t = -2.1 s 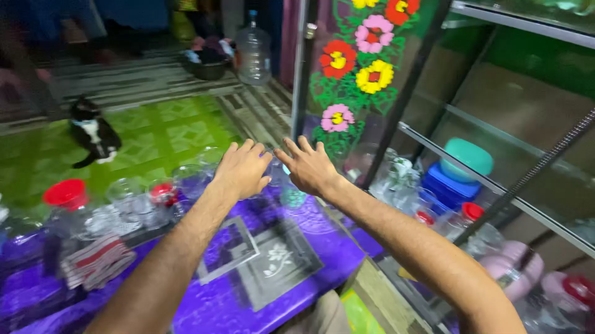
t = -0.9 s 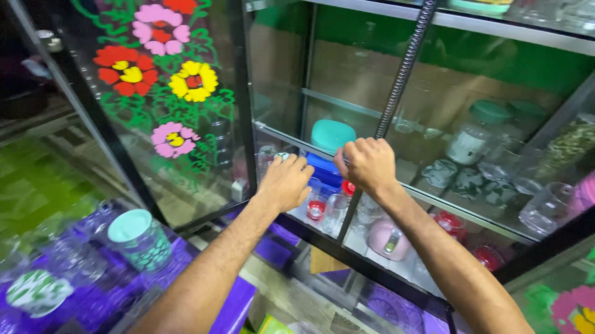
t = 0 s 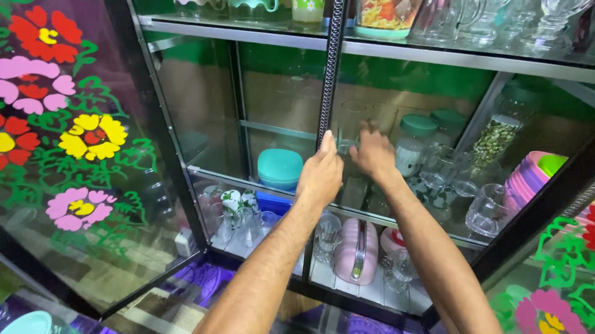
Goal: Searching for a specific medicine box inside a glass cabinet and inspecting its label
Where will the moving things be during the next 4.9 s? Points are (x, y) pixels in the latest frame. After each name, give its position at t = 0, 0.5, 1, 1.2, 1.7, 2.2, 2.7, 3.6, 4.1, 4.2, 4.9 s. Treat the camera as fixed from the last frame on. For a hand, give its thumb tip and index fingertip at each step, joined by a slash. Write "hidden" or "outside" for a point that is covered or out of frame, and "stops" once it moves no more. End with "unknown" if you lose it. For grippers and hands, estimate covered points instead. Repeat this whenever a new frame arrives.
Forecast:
tall clear drinking glass: (351, 126) (351, 126) (351, 126) (351, 126) (360, 125) (357, 129) (355, 135) (345, 201) (327, 236) (328, 240) outside
left hand: (342, 181)/(335, 158) (347, 166)/(335, 157) (345, 165)/(336, 151) (344, 162)/(335, 150) (340, 159)/(336, 147) (340, 156)/(335, 148) (338, 174)/(334, 158) (354, 251)/(326, 189) (343, 275)/(314, 230) (350, 282)/(315, 232) outside
right hand: (352, 149)/(363, 124) (347, 135)/(355, 106) (347, 127)/(353, 106) (347, 126)/(354, 109) (352, 126)/(357, 122) (350, 128)/(352, 130) (346, 138)/(353, 136) (340, 198)/(355, 201) (323, 245)/(333, 219) (323, 251)/(351, 206) outside/(342, 329)

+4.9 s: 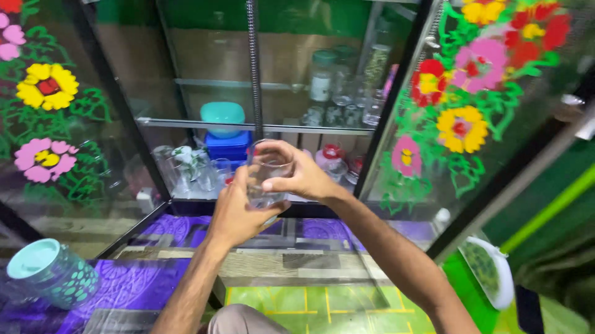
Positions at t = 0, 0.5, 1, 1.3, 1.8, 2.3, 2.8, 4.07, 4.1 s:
tall clear drinking glass: (269, 174) (315, 182) (365, 174) (369, 195) (391, 144) (335, 91) (334, 75) (372, 80) (372, 81)
left hand: (288, 207)/(262, 170) (333, 215)/(311, 168) (387, 215)/(351, 165) (392, 232)/(354, 189) (412, 186)/(370, 145) (349, 127)/(320, 86) (352, 106)/(334, 86) (371, 115)/(357, 87) (371, 115)/(358, 87)
right hand: (261, 192)/(255, 151) (304, 184)/(310, 146) (351, 173)/(353, 138) (355, 196)/(354, 151) (370, 127)/(377, 95) (317, 81)/(330, 51) (320, 63)/(337, 42) (361, 96)/(377, 78) (361, 96)/(377, 78)

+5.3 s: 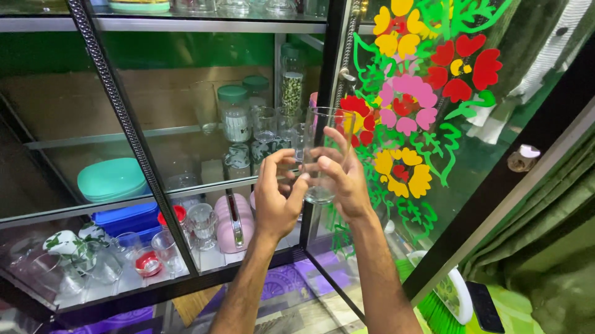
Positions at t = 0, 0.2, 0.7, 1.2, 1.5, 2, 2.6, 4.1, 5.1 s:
tall clear drinking glass: (326, 154) (323, 160) (294, 164) (282, 159) (290, 152) (276, 154) (284, 151) (262, 154) (243, 168)
left hand: (305, 178)/(293, 154) (304, 176)/(287, 139) (296, 181)/(279, 174) (290, 178)/(274, 177) (295, 172)/(250, 138) (296, 174)/(261, 144) (300, 173)/(264, 151) (270, 175)/(249, 142) (219, 170)/(238, 163)
right hand: (320, 159)/(326, 130) (323, 164)/(318, 134) (287, 187)/(300, 138) (283, 182)/(291, 134) (285, 177)/(298, 133) (268, 180)/(289, 130) (276, 180)/(296, 153) (265, 193)/(279, 154) (242, 201)/(253, 162)

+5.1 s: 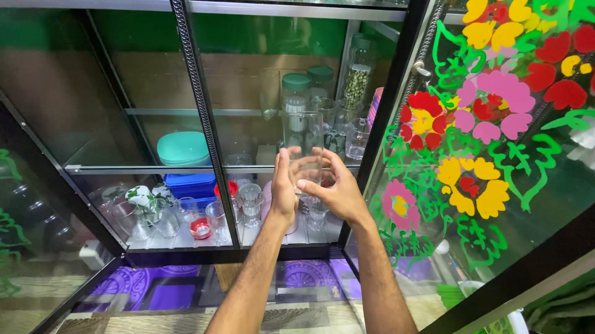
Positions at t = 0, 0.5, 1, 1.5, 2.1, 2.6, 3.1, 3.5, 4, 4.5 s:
tall clear drinking glass: (304, 152) (316, 157) (306, 156) (297, 156) (294, 160) (296, 159) (304, 162) (292, 126) (277, 116) (269, 114)
left hand: (282, 151)/(299, 147) (287, 152)/(311, 153) (297, 157)/(299, 152) (283, 159)/(285, 150) (290, 164)/(290, 154) (287, 168)/(286, 151) (279, 166)/(272, 158) (272, 157)/(266, 151) (269, 154)/(258, 147) (267, 156)/(257, 148)
right hand: (299, 185)/(314, 149) (313, 170)/(339, 134) (312, 171)/(322, 147) (288, 178)/(313, 143) (288, 178)/(308, 144) (287, 179)/(309, 147) (288, 177)/(307, 155) (272, 139)/(299, 120) (258, 128)/(284, 111) (252, 127)/(277, 110)

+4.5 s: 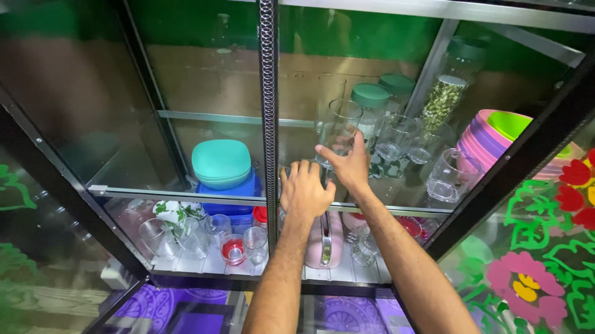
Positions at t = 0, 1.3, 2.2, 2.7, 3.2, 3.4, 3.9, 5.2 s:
tall clear drinking glass: (338, 133) (330, 131) (328, 132) (326, 132) (324, 132) (323, 132) (324, 134) (377, 164)
left hand: (329, 182)/(317, 172) (327, 184)/(324, 174) (327, 183)/(325, 173) (327, 183)/(323, 173) (328, 185)/(322, 174) (328, 186)/(322, 173) (330, 188)/(323, 176) (355, 224)/(343, 190)
right hand: (317, 148)/(347, 127) (311, 149)/(338, 129) (309, 152)/(332, 138) (309, 156)/(326, 148) (311, 154)/(328, 154) (309, 154)/(327, 156) (308, 155)/(325, 143) (354, 209)/(377, 176)

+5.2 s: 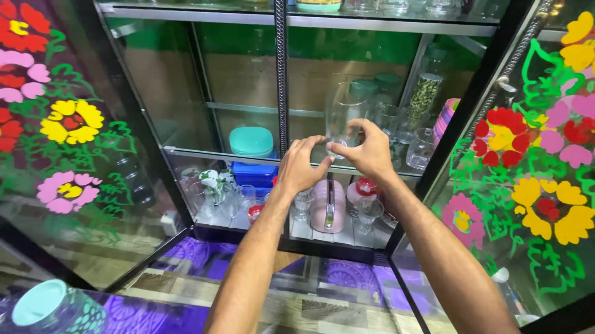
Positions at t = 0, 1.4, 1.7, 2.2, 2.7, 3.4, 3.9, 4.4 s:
tall clear drinking glass: (345, 119) outside outside outside outside outside outside outside
left hand: (331, 160)/(325, 138) outside outside outside outside outside outside outside
right hand: (329, 147)/(347, 128) outside outside outside outside outside outside outside

